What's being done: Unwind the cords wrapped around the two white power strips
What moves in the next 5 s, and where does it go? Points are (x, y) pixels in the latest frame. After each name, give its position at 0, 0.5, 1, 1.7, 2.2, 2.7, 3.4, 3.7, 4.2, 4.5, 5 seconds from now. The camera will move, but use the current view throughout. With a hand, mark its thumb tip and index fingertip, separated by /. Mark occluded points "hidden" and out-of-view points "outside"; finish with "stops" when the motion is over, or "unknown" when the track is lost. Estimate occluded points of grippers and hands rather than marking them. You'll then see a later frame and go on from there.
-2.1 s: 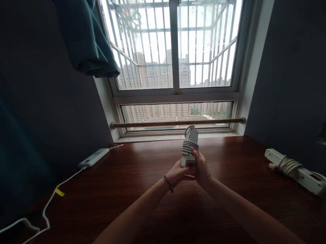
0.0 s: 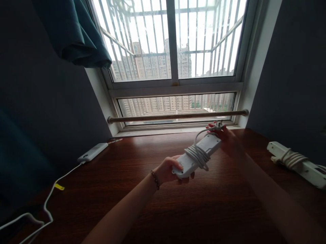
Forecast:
white power strip with blue sockets and grey cord: (197, 155) (187, 145) (186, 144) (185, 148) (185, 149) (185, 150) (189, 154) (189, 154) (190, 154) (189, 154) (183, 160)
left hand: (181, 168)/(193, 164) (190, 163)/(189, 149) (187, 157)/(186, 144) (189, 161)/(190, 153) (188, 157)/(189, 152) (190, 159)/(190, 153) (196, 165)/(190, 154) (194, 164)/(194, 157) (194, 164)/(195, 157) (193, 163)/(192, 150) (192, 158)/(191, 148)
right hand: (224, 125)/(215, 124) (190, 154)/(196, 141) (190, 152)/(192, 136) (187, 154)/(188, 143) (187, 156)/(188, 142) (187, 154)/(188, 142) (194, 147)/(199, 153) (194, 145)/(199, 150) (195, 144)/(197, 142) (196, 146)/(196, 137) (188, 154)/(194, 141)

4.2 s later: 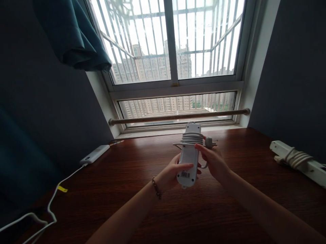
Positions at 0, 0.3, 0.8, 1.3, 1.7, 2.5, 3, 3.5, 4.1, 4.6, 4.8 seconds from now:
white power strip with blue sockets and grey cord: (190, 155) (189, 154) (183, 161) (182, 162) (182, 163) (183, 164) (183, 165) (180, 164) (180, 168) (173, 172) (172, 177)
left hand: (195, 164)/(195, 158) (193, 164)/(192, 150) (192, 159)/(192, 148) (191, 162)/(191, 152) (194, 164)/(193, 154) (195, 164)/(193, 152) unknown
right hand: (196, 144)/(198, 143) (196, 146)/(197, 137) (188, 155)/(194, 141) (186, 156)/(191, 142) (187, 156)/(190, 148) (187, 156)/(191, 148) (191, 149)/(194, 146) (187, 157)/(190, 140) (190, 160)/(194, 142) (192, 153)/(196, 143) (200, 142)/(207, 146)

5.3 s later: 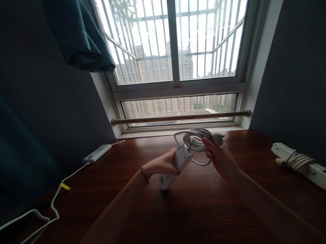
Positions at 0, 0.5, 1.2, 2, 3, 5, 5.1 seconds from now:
white power strip with blue sockets and grey cord: (176, 167) (172, 168) (154, 168) (163, 173) (164, 174) (178, 145) (167, 138)
left hand: (180, 175)/(183, 155) (166, 150)/(159, 127) unknown
right hand: (202, 140)/(208, 147) (183, 140)/(191, 145) (225, 111)/(240, 102) (179, 148)/(183, 146) (182, 138)/(187, 122) unknown

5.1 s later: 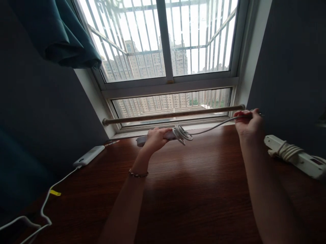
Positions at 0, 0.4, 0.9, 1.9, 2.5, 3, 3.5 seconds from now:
white power strip with blue sockets and grey cord: (160, 137) (159, 132) (157, 130) (160, 144) (158, 145) (158, 145) (156, 147)
left hand: (169, 138)/(171, 130) (170, 132)/(179, 126) (165, 133)/(171, 128) (162, 145)/(164, 138) (160, 146)/(161, 140) (161, 147)/(161, 140) (163, 142)/(161, 134)
right hand: (255, 107)/(253, 111) (178, 137)/(191, 116) (191, 133)/(197, 123) (220, 133)/(221, 132) (216, 137)/(221, 136) (215, 138)/(217, 136) (213, 137)/(212, 136)

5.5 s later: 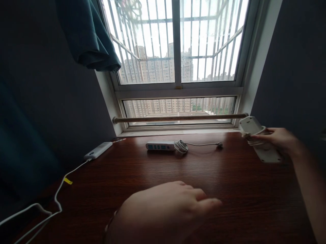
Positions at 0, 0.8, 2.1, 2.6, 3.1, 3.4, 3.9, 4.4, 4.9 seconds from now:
off-white power strip with cream cord: (260, 140) (200, 156) (177, 149) (183, 149) (182, 144) (185, 146) (188, 148) (183, 146) (185, 150)
left hand: (206, 236)/(224, 207) (204, 167)/(202, 156) (166, 138)/(175, 142) (193, 158)/(193, 151) unknown
right hand: (252, 136)/(257, 133) (204, 154)/(202, 149) (184, 160)/(186, 146) (184, 166)/(191, 148) (185, 164)/(190, 155) (189, 163)/(192, 158) (193, 173)/(193, 169) (194, 150)/(198, 141) (192, 152)/(189, 149)

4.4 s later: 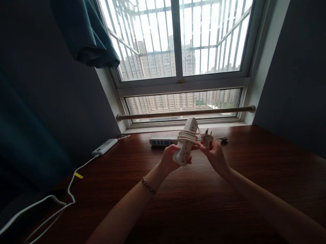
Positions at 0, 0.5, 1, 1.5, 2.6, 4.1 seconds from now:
off-white power strip with cream cord: (186, 141) (188, 145) (188, 147) (191, 148) (191, 155) (196, 165)
left hand: (179, 147)/(194, 146) (187, 152)/(194, 150) (194, 159)/(195, 150) (195, 159)/(197, 147) (197, 157)/(197, 150) (202, 163)/(199, 155)
right hand: (197, 144)/(201, 136) (194, 147)/(192, 144) (191, 152)/(193, 145) (193, 153)/(195, 146) (193, 152)/(190, 144) (208, 134)/(205, 135)

